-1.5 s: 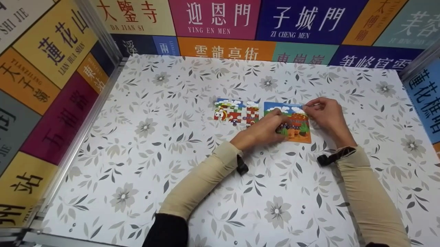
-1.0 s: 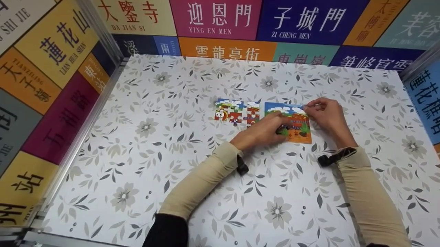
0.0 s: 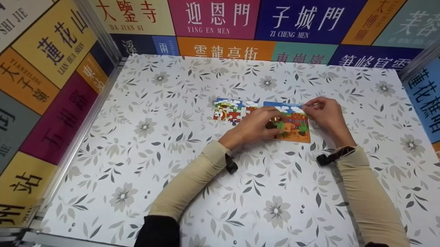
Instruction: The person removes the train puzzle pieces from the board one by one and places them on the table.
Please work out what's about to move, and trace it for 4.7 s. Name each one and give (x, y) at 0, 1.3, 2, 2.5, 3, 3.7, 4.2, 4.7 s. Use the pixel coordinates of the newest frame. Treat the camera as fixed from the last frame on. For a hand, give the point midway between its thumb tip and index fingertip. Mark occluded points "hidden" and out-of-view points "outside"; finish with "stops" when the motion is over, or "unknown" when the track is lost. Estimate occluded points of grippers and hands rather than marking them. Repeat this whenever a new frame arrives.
puzzle piece with train wheels and sand: (277, 126) (243, 118) (234, 120) (232, 127) (233, 128) (233, 131) hidden hidden
left hand: (289, 123) (253, 115) (241, 119) (238, 125) (238, 128) (238, 130) (247, 124) (268, 123)

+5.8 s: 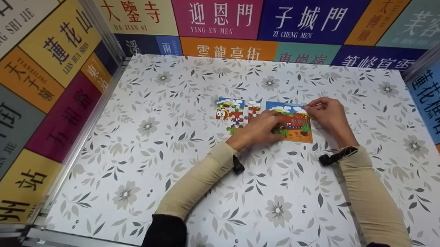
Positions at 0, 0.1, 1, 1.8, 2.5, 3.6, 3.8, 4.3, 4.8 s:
corner puzzle piece with green cactus: hidden hidden (275, 129) (274, 129) (273, 128) (267, 125) (263, 121) (243, 113) (227, 115)
left hand: (290, 128) (289, 128) (288, 126) (284, 128) (282, 127) (271, 125) (272, 118) (253, 110) (237, 111)

